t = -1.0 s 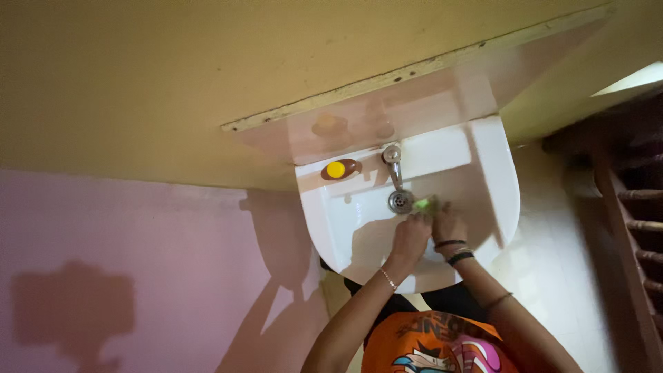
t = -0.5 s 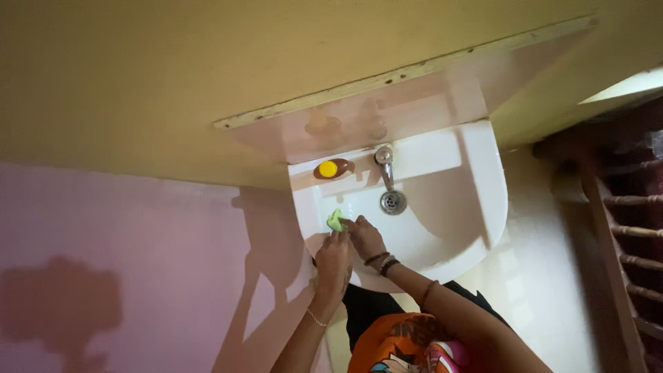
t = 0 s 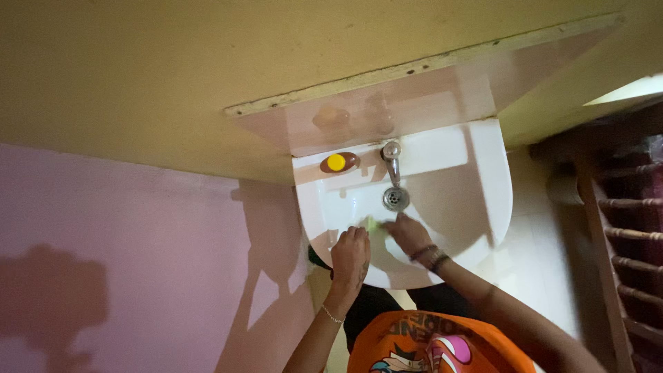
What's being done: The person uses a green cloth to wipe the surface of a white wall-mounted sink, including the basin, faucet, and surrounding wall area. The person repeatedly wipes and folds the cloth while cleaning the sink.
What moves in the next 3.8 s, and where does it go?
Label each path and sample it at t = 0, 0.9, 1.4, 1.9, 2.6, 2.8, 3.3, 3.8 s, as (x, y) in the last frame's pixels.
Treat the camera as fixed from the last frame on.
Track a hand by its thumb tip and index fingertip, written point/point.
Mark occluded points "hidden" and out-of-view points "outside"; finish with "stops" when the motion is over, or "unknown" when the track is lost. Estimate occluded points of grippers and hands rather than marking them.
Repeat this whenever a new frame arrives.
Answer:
green cloth: (373, 226) (445, 227) (350, 217) (303, 177) (305, 208) (316, 240) (357, 276) (475, 261)
left hand: (366, 236)/(362, 237) (389, 249)/(388, 247) (357, 241)/(349, 221) (301, 192)/(300, 177) (303, 218)/(305, 206) (313, 251)/(312, 237) (361, 280)/(356, 273) (475, 270)/(475, 263)
right hand: (392, 229)/(381, 226) (452, 223)/(445, 224) (370, 220)/(362, 215) (317, 197)/(308, 183) (326, 222)/(313, 208) (333, 244)/(318, 239) (367, 266)/(364, 270) (466, 249)/(470, 242)

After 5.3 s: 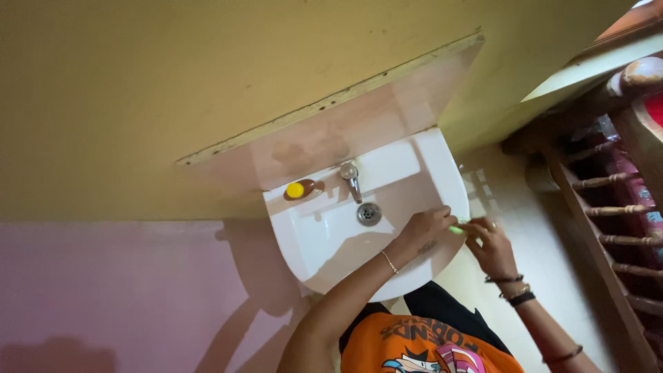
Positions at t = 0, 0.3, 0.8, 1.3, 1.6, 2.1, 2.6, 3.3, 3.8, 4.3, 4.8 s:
green cloth: (457, 229) (448, 246) (370, 277) (328, 227) (356, 210) (368, 213) (395, 211) (322, 230) (392, 227) (389, 234) (389, 234)
left hand: (444, 225)/(452, 223) (438, 247)/(442, 241) (350, 283)/(360, 277) (326, 239)/(324, 230) (350, 226)/(351, 213) (370, 251)/(361, 243) (364, 262)/(356, 259) (326, 253)/(317, 238) (304, 206)/(270, 187) (306, 202)/(288, 191) (306, 203)/(288, 189)
right hand: (465, 237)/(459, 226) (453, 261)/(449, 247) (378, 286)/(376, 278) (335, 233)/(335, 234) (364, 212)/(362, 212) (382, 212)/(381, 207) (402, 220)/(397, 210) (341, 229)/(332, 225) (398, 230)/(395, 220) (395, 234)/(390, 229) (396, 234)/(390, 229)

